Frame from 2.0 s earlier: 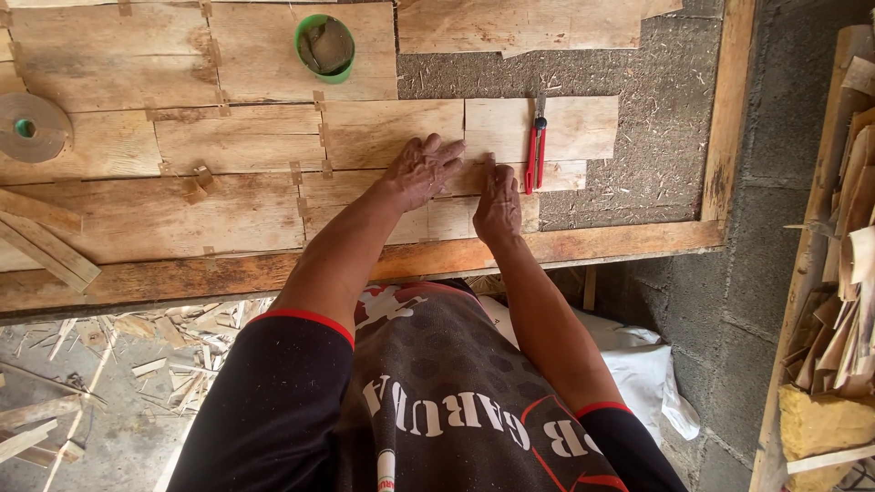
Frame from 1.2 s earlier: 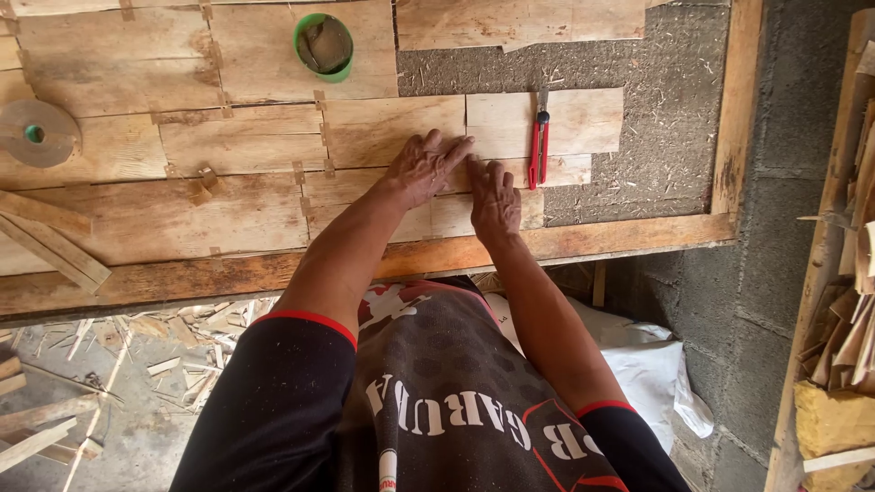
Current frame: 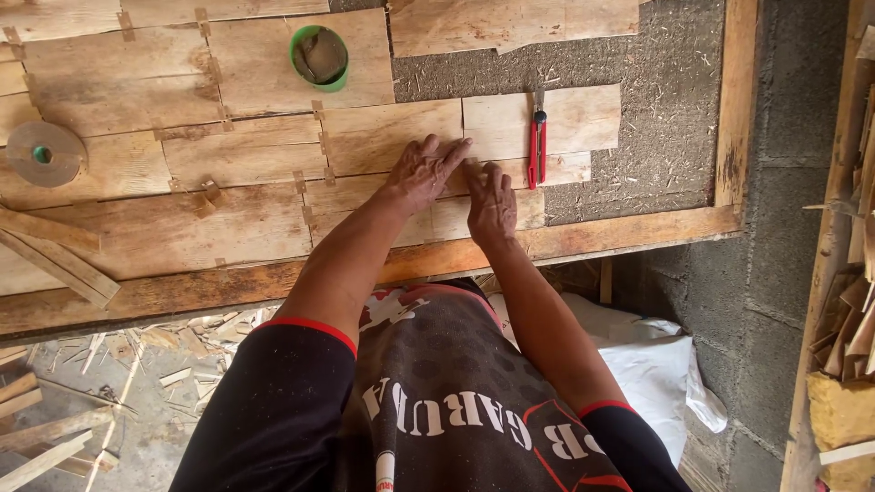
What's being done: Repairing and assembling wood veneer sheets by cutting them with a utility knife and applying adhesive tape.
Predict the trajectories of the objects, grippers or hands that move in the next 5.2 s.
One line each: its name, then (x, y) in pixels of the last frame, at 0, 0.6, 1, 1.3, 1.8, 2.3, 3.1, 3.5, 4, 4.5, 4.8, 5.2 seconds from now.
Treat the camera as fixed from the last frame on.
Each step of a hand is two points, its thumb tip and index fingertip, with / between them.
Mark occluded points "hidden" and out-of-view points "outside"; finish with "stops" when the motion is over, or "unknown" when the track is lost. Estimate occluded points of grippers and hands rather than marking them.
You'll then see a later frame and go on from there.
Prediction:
left hand: (432, 175)/(467, 142) (437, 175)/(466, 147) (430, 166)/(455, 160) (427, 165)/(451, 162) (432, 169)/(469, 138) (432, 176)/(472, 135) (425, 167)/(467, 146) (433, 182)/(465, 135) (437, 193)/(453, 159) (368, 258)/(338, 220) (294, 249)/(258, 235) (194, 229)/(194, 218)
right hand: (488, 200)/(461, 165) (490, 205)/(468, 164) (495, 201)/(481, 156) (496, 190)/(492, 151) (491, 199)/(460, 163) (447, 191)/(464, 155) (471, 226)/(492, 192) (490, 261)/(516, 231) (490, 261)/(516, 233) (480, 266)/(499, 234) (469, 268)/(481, 235) (465, 269)/(475, 239)

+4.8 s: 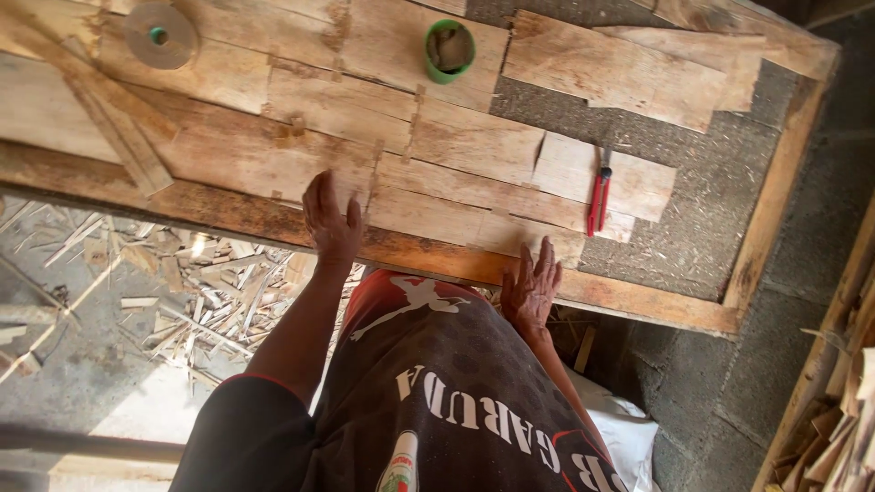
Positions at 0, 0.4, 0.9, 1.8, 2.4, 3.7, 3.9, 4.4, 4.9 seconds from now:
small strip of brown tape: hidden hidden hidden (394, 174) (412, 190) (410, 109) (419, 97) (437, 42) (448, 48)
left hand: (355, 195)/(331, 169) (266, 144)/(269, 134) (294, 117)/(288, 114) (387, 161)/(387, 169) (404, 189)/(397, 186) (404, 104)/(400, 107) (411, 94)/(409, 95) (424, 39)/(419, 18) (451, 44)/(414, 36)
right hand: (504, 268)/(525, 241) (502, 268)/(520, 243) (499, 266)/(518, 245) (456, 215)/(454, 202) (423, 189)/(417, 188) (422, 111)/(417, 108) (431, 97)/(426, 94) (450, 46)/(457, 32) (460, 51)/(475, 38)

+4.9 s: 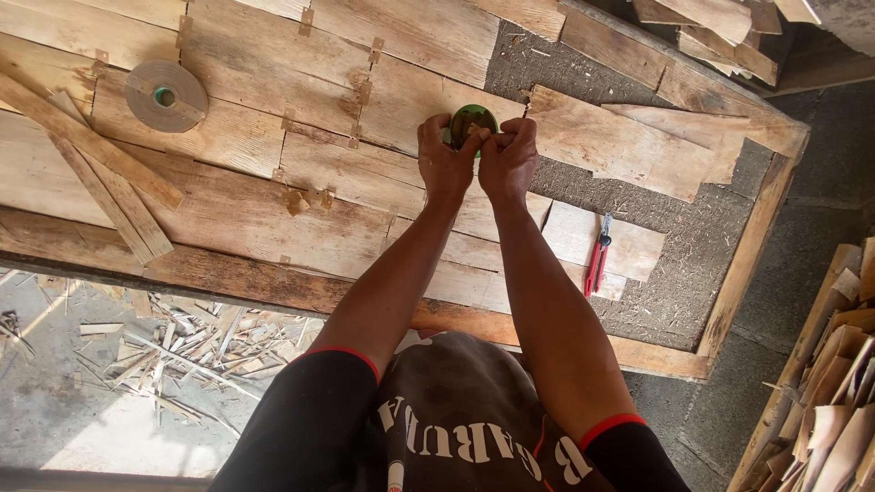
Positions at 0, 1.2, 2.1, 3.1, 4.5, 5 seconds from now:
small strip of brown tape: (481, 133) (483, 140) (480, 136) (467, 124) (520, 290) (551, 300)
left hand: (486, 132)/(449, 118) (482, 128)/(449, 123) (471, 137)/(461, 116) (465, 132)/(446, 107) (518, 290)/(514, 270) (545, 300)/(545, 298)
right hand: (492, 135)/(508, 125) (489, 141)/(507, 139) (495, 132)/(507, 115) (482, 122)/(486, 127) (527, 296)/(524, 297) (557, 305)/(553, 304)

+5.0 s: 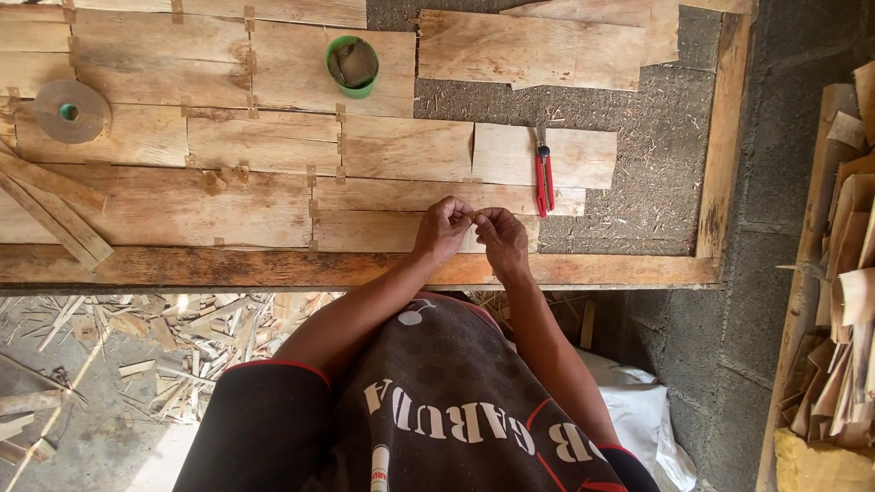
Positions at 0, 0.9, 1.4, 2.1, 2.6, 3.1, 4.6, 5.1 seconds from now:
small strip of brown tape: (473, 215) (498, 160) (486, 151) (487, 146) (488, 144) (486, 143) (467, 148) (470, 148)
left hand: (469, 218)/(469, 215) (480, 197)/(473, 166) (485, 198)/(486, 165) (488, 198)/(486, 165) (489, 196)/(486, 163) (488, 195)/(485, 164) (475, 199)/(471, 169) (477, 198)/(472, 167)
right hand: (477, 217)/(475, 218) (503, 152)/(502, 155) (487, 142)/(489, 139) (483, 143)/(488, 143) (486, 141)/(490, 139) (482, 135)/(497, 135) (464, 140)/(488, 138) (467, 141)/(492, 138)

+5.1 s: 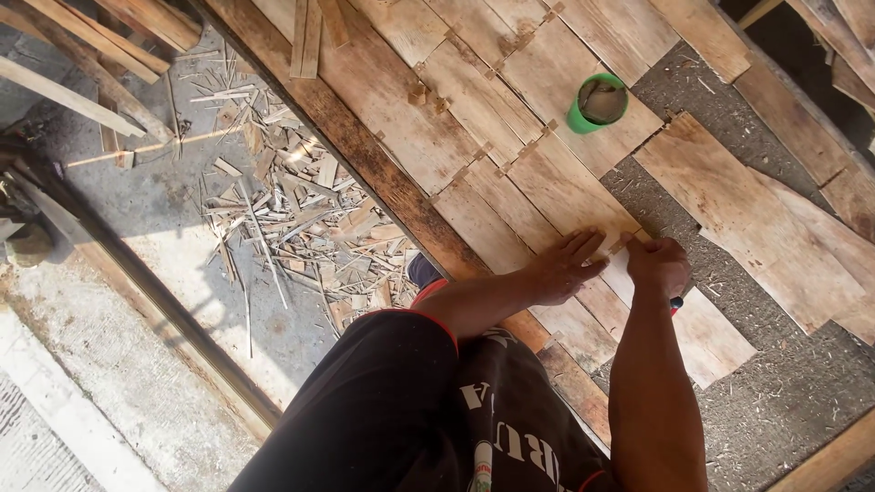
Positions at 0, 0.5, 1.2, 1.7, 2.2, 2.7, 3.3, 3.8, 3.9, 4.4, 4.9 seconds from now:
red utility knife: (673, 307) (673, 307) (673, 307) (673, 307) (673, 307) (673, 307) (673, 307) (657, 316) (679, 326) (668, 270) (672, 265)
left hand: (585, 285)/(607, 259) (586, 290)/(608, 264) (590, 287)/(614, 260) (587, 287)/(612, 257) (587, 288)/(612, 248) (586, 288)/(612, 240) (608, 278)/(617, 228) stops
right hand: (621, 236)/(643, 254) (623, 239)/(647, 254) (617, 246)/(649, 252) (627, 239)/(646, 255) (622, 238)/(642, 258) (619, 253)/(648, 255) (651, 329)/(677, 336) (642, 332)/(657, 339) (656, 322)/(661, 327) (648, 258)/(648, 263) (646, 258)/(648, 265)

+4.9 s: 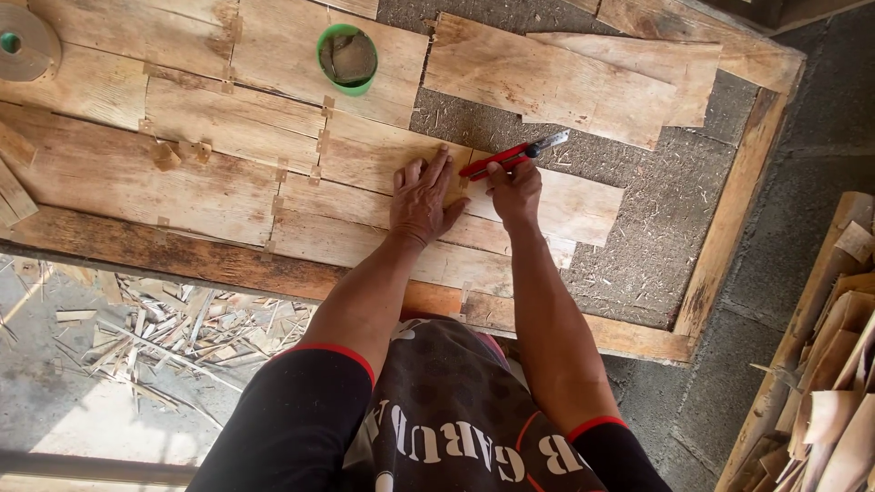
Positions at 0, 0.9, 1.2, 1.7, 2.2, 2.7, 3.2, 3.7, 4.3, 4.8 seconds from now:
right hand: (487, 166)/(493, 171) (489, 172)/(494, 175) (489, 171)/(493, 171) (492, 157)/(494, 163) (491, 155)/(496, 158) (491, 153)/(496, 154) (503, 158)/(506, 158) (503, 158)/(507, 158) (495, 156)/(500, 157) (503, 157)/(505, 156)

